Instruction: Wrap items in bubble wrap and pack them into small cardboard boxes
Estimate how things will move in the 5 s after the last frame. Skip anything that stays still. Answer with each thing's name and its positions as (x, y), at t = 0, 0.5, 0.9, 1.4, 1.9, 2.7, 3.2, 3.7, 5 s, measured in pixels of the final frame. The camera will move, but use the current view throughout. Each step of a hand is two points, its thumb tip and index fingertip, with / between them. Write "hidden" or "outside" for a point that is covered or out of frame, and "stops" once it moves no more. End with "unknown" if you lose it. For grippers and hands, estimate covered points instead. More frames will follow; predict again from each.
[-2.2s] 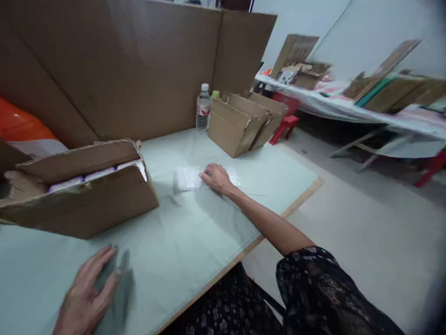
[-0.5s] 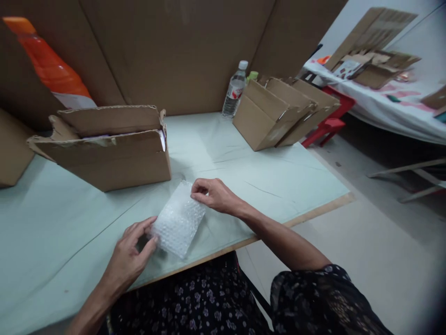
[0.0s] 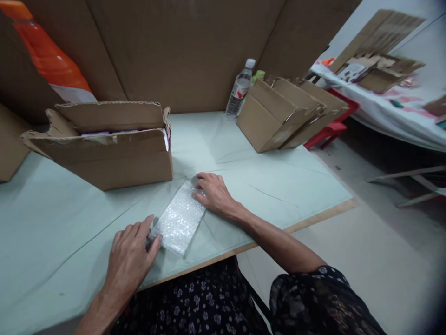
flat bubble wrap sheet: (180, 219) (161, 223) (158, 224) (157, 225) (162, 225) (55, 78) (113, 131) (112, 122) (181, 166)
cardboard box with purple and white packs: (111, 149) (111, 149) (111, 149) (111, 149) (111, 149) (111, 149) (111, 149) (111, 149) (166, 177)
left hand: (156, 233)/(155, 218) (127, 221)/(132, 207) (142, 231)/(148, 225) (124, 235)/(119, 229) (131, 234)/(123, 224) (10, 132)/outside (90, 122)/(65, 135) (16, 123)/(30, 118) unknown
right hand: (194, 194)/(195, 190) (187, 206)/(181, 198) (170, 232)/(160, 217) (180, 200)/(181, 190) (186, 207)/(180, 189) (142, 107)/(123, 88) (149, 130)/(147, 135) (148, 90)/(160, 114) (213, 206)/(232, 144)

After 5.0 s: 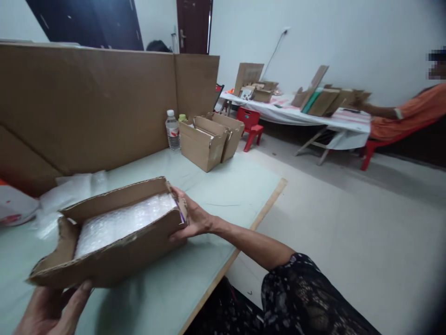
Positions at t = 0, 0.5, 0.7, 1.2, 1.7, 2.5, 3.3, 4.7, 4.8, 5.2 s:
cardboard box with purple and white packs: (115, 242) (271, 169) (259, 160) (250, 156) stops
right hand: (171, 247)/(168, 184) (279, 179)/(300, 158) (271, 169)/(288, 151) (265, 197)/(270, 186) (158, 329)/(129, 320) outside outside/(62, 293) (148, 215)/(138, 218) (131, 235)/(118, 229) (71, 304)/(60, 262)

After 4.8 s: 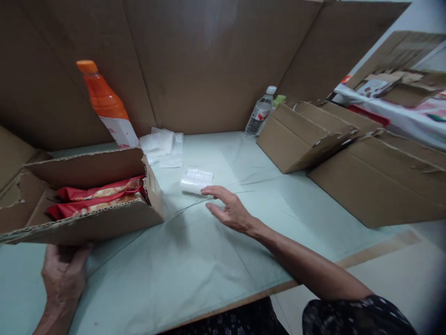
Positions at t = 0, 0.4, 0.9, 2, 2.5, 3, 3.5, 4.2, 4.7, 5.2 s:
cardboard box with red snack bags: (87, 200) (85, 202) (112, 169) stops
rolled bubble wrap strip: (197, 181) (197, 181) (197, 181) (186, 213) (190, 217) (188, 243) (191, 235) (194, 217) (195, 218) (194, 214)
left hand: (93, 240)/(75, 235) (91, 242)/(75, 238) (116, 205)/(100, 200) (127, 233)/(115, 215) (173, 248)/(179, 246) (169, 308)/(185, 306) (181, 286)/(190, 285) (184, 236)/(187, 221) (182, 257)/(186, 242) (183, 250)/(187, 235)
right hand: (208, 204)/(199, 194) (158, 233)/(155, 197) (163, 193)/(162, 168) (202, 200)/(196, 193) (201, 200)/(195, 191) (200, 200)/(194, 192) (206, 209)/(198, 202) (205, 270)/(199, 257) (202, 251)/(197, 246) (204, 249)/(198, 238)

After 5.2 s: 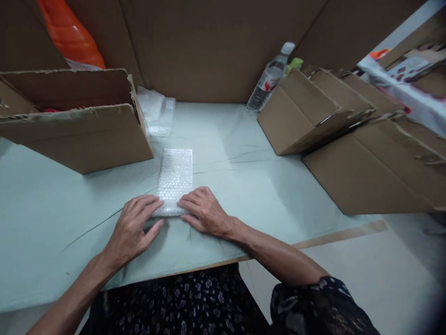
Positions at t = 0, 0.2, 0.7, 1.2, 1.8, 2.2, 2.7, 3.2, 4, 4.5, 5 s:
cardboard box with red snack bags: (84, 124) (84, 124) (84, 124) (84, 124) (84, 124) (84, 124) (84, 124) (84, 124) (101, 137) (130, 207) (128, 212)
rolled bubble wrap strip: (175, 183) (171, 190) (166, 192) (170, 198) (167, 209) (169, 207) (167, 219) (180, 223) (204, 181) (218, 167) (207, 139)
left hand: (160, 216)/(164, 203) (156, 220)/(163, 211) (160, 219)/(163, 203) (162, 216)/(162, 201) (156, 210)/(155, 199) (144, 215)/(141, 203) (158, 216)/(147, 196) (169, 223)/(165, 203) (61, 145)/(76, 141) (69, 270)/(85, 262) (51, 280)/(67, 274)
right hand: (181, 217)/(177, 207) (181, 217)/(175, 209) (182, 213)/(177, 209) (182, 217)/(177, 206) (181, 221)/(175, 205) (185, 207)/(177, 201) (185, 219)/(173, 208) (186, 217)/(184, 210) (213, 175)/(212, 175) (224, 163)/(225, 160) (235, 128)/(236, 106)

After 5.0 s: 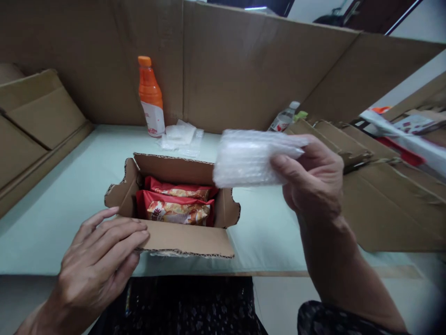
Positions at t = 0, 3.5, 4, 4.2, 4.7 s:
cardboard box with purple and white packs: (394, 203) (394, 203) (394, 203) (394, 203) outside
cardboard box with red snack bags: (174, 207) (374, 225) (366, 210) stops
left hand: (133, 239)/(149, 234) (273, 245)/(269, 238) (269, 242)/(264, 233) (290, 232)/(278, 212) (342, 230)/(320, 194)
right hand: (273, 154)/(272, 144) (368, 257)/outside (438, 287)/outside outside outside/(432, 244)

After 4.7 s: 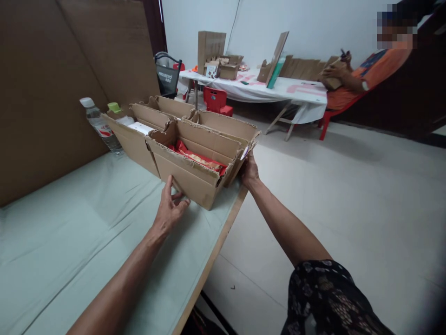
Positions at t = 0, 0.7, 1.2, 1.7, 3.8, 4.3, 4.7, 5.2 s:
cardboard box with purple and white packs: (226, 128) (52, 171) stops
left hand: (191, 199)/(169, 175) (190, 251)/(195, 230) outside/(181, 311) unknown
right hand: (250, 146)/(237, 153) (244, 164)/(245, 164) (159, 250)/(152, 247) outside outside outside outside (0, 258)/(5, 246)

